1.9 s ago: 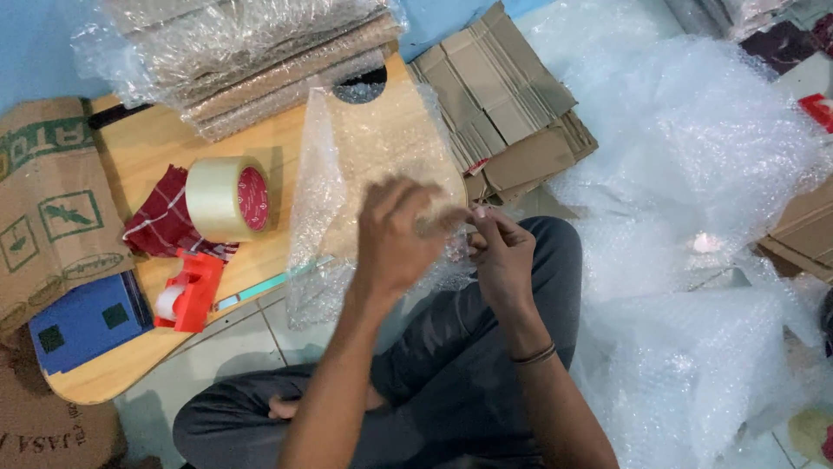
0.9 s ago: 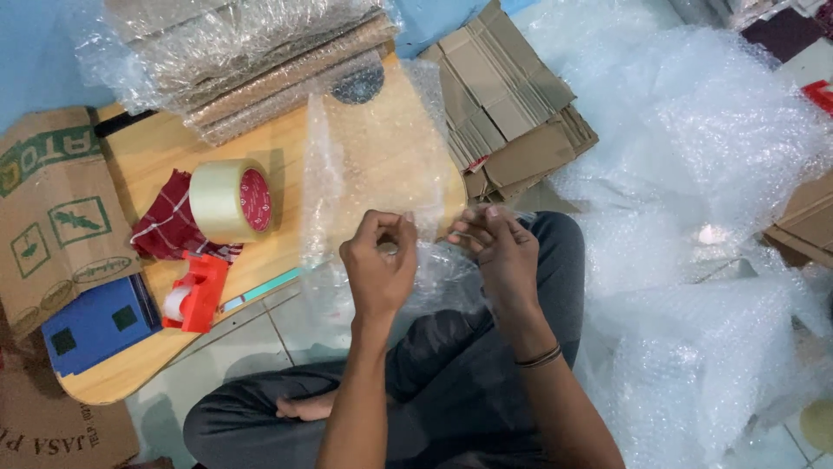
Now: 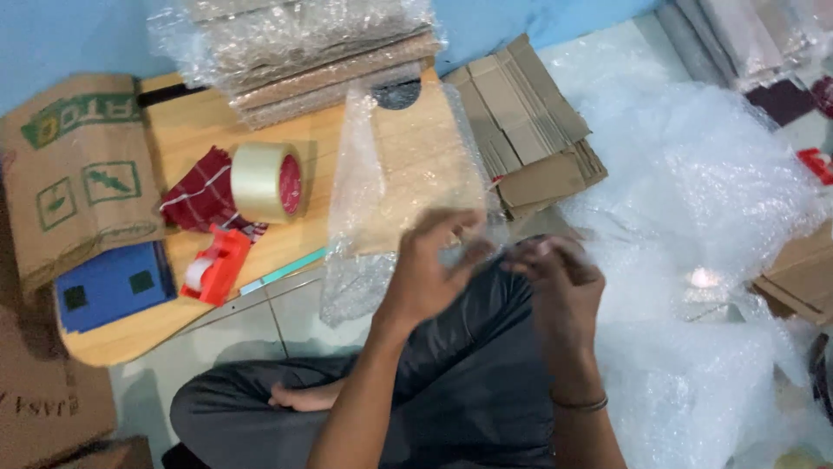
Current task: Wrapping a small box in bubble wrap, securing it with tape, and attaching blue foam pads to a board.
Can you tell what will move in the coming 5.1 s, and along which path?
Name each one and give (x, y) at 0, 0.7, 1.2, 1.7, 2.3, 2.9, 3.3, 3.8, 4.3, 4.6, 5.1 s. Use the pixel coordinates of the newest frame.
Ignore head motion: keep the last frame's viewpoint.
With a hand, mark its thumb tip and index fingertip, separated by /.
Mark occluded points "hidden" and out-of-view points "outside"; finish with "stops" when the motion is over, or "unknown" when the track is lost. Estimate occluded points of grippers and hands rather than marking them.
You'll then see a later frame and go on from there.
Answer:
clear bubble wrap sheet: (404, 198) (381, 199) (381, 199) (381, 199) (397, 195) (407, 208) (405, 206) (398, 204) (399, 200) (414, 195) (418, 191)
left hand: (492, 248)/(480, 219) (266, 337)/(270, 332) (295, 300)/(297, 299) (280, 314)/(283, 304) (391, 323)/(396, 312) (327, 202)/(325, 165) (385, 171)/(380, 151) (335, 200)/(337, 181) (372, 246)/(369, 237) (378, 256)/(370, 250) (380, 254)/(368, 253)
right hand: (540, 245)/(539, 242) (462, 256)/(468, 245) (372, 234)/(373, 225) (389, 217)/(388, 210) (394, 219)/(395, 178) (398, 217)/(399, 171) (401, 214)/(401, 171) (401, 209)/(402, 163) (412, 186)/(394, 162) (384, 224)/(377, 188) (386, 219)/(377, 183)

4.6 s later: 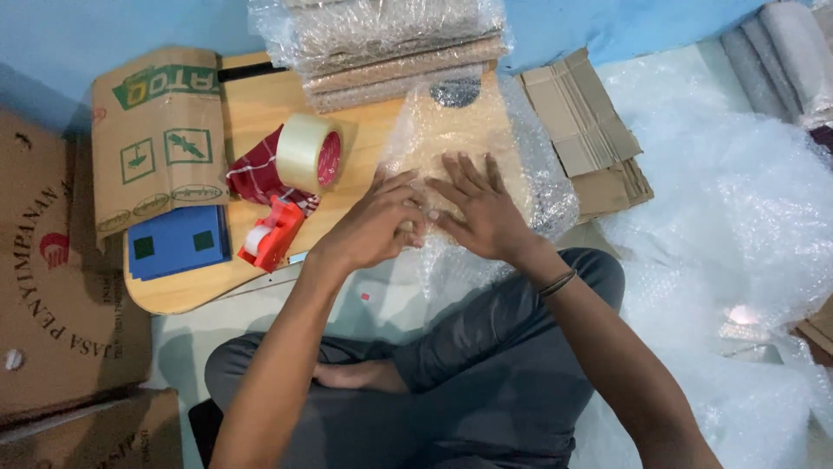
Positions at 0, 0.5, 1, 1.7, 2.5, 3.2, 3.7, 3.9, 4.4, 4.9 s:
clear bubble wrap sheet: (471, 189) (476, 186) (476, 185) (475, 186) (454, 192) (445, 188) (446, 177) (447, 178) (445, 182) (447, 189)
teal utility knife: (298, 258) (298, 258) (298, 258) (298, 258) (353, 261) (320, 231) stops
left hand: (421, 247)/(414, 240) (424, 244)/(413, 242) (435, 244)/(424, 232) (442, 254)/(433, 246) (413, 213)/(393, 204) (392, 203)/(403, 204) (392, 212)/(398, 223) (393, 211)/(400, 224) (387, 220)/(387, 235) (392, 215)/(400, 219)
right hand: (431, 216)/(428, 182) (434, 212)/(429, 177) (437, 209)/(431, 172) (437, 213)/(432, 176) (435, 209)/(433, 177) (410, 234)/(417, 204) (410, 214)/(408, 210) (409, 217)/(408, 214) (430, 206)/(427, 205) (411, 223)/(413, 210)

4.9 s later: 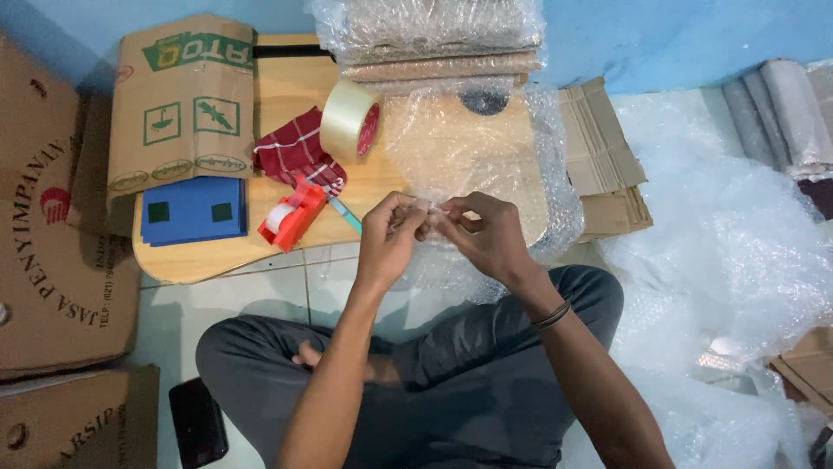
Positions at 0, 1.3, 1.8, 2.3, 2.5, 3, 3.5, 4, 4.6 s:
left hand: (421, 208)/(428, 214) (418, 235)/(418, 233) (402, 216)/(396, 213) (368, 249)/(358, 213) (384, 208)/(386, 199) (436, 223)/(438, 206) (457, 165)/(444, 134) (332, 190)/(309, 149) (231, 219)/(166, 205)
right hand: (439, 219)/(443, 206) (454, 198)/(456, 195) (468, 210)/(448, 208) (445, 219)/(445, 194) (443, 220)/(443, 195) (490, 193)/(496, 168) (464, 222)/(476, 164) (455, 181)/(454, 171) (193, 210)/(185, 208)

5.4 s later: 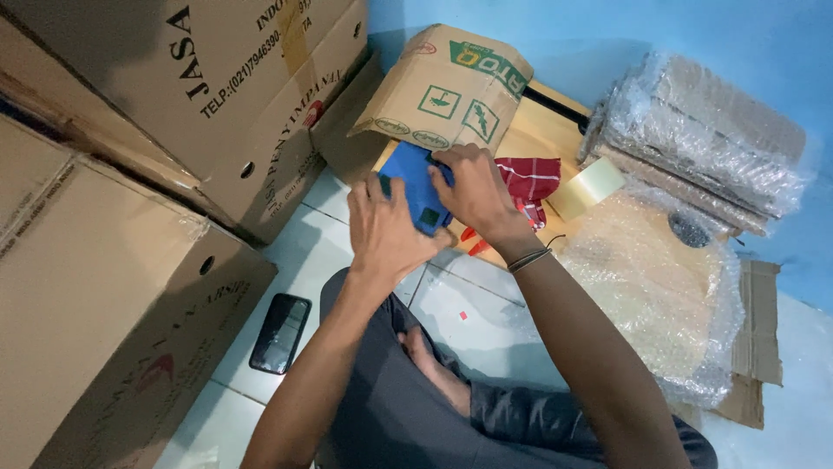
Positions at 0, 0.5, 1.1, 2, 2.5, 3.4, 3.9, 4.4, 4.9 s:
blue board with dark square pads: (414, 182) (404, 211) (401, 223) (404, 218) (454, 248) (655, 325) (641, 304) (645, 297) (648, 296)
cardboard piece with green print: (449, 94) (454, 100) (458, 108) (473, 109) hidden hidden hidden hidden hidden
left hand: (438, 227)/(397, 182) (407, 274)/(378, 226) (394, 290)/(372, 239) (372, 292)/(354, 246) (367, 326)/(366, 267) (584, 331)/(626, 290) (571, 318)/(608, 272) (588, 320)/(630, 252) (614, 327)/(652, 249)
right hand: (434, 166)/(432, 160) (422, 182)/(435, 157) (416, 198)/(448, 152) (431, 189)/(476, 146) (570, 231)/(577, 189) (729, 369)/(726, 347) (710, 337)/(712, 325) (712, 324)/(717, 310) (720, 321)/(724, 309)

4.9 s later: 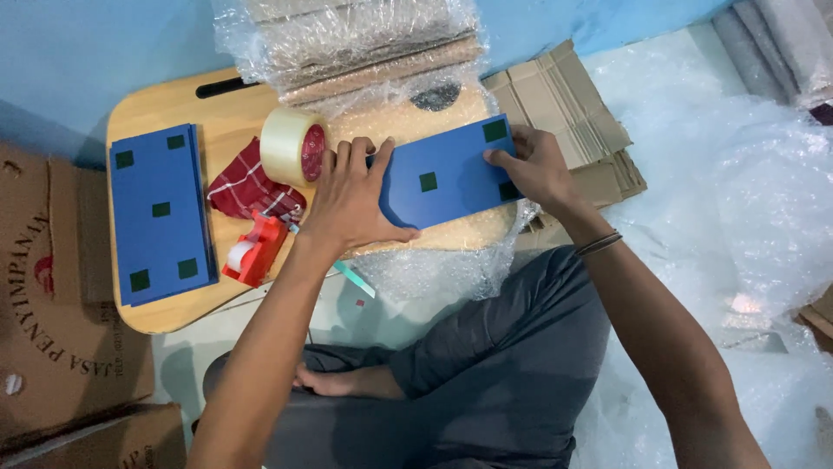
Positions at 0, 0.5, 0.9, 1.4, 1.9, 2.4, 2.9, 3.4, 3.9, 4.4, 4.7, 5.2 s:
clear bubble wrap sheet: (429, 195) (429, 195) (429, 195) (428, 176) (440, 167) (418, 175) (420, 183) (417, 190) stops
blue board with dark square pads: (428, 181) (414, 174) (396, 205) (402, 222) (433, 218) (449, 208) (436, 210) (414, 209) (431, 205) (419, 201) (426, 199) (427, 200)
left hand: (415, 237)/(389, 142) (398, 233)/(371, 138) (388, 269)/(351, 173) (376, 294)/(356, 186) (413, 282)/(393, 181) (436, 263)/(409, 176) (427, 262)/(398, 183) (398, 269)/(376, 183) (418, 263)/(395, 175) (409, 257)/(382, 174) (419, 251)/(386, 173) (422, 254)/(386, 178)
right hand: (487, 154)/(495, 134) (473, 226)/(531, 97) (483, 187)/(488, 111) (473, 166)/(452, 158) (474, 136)/(453, 127) (460, 129)/(450, 117) (468, 136)/(460, 122) (508, 176)/(506, 145) (499, 211)/(492, 169) (529, 208)/(523, 171) (517, 207)/(521, 182) (519, 221)/(528, 181)

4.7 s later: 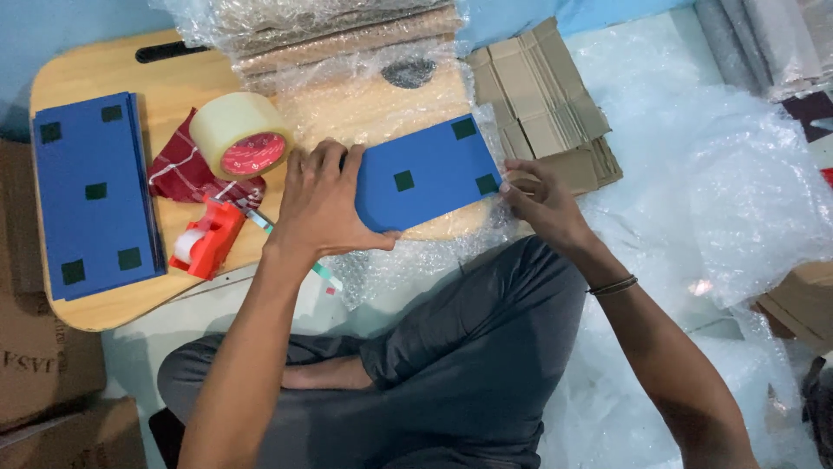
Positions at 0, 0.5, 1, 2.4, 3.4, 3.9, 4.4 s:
clear bubble wrap sheet: (397, 172) (395, 170) (391, 164) (386, 154) (394, 150) stops
left hand: (396, 236)/(360, 150) (399, 239)/(360, 154) (401, 249)/(381, 157) (356, 256)/(352, 230) (339, 228)/(324, 229) (355, 229)/(347, 223) (401, 231)/(394, 227)
right hand: (500, 190)/(505, 162) (502, 204)/(512, 161) (475, 255)/(474, 217) (494, 171)/(486, 158) (492, 160)/(490, 145) (433, 205)/(429, 175) (431, 179)/(432, 148)

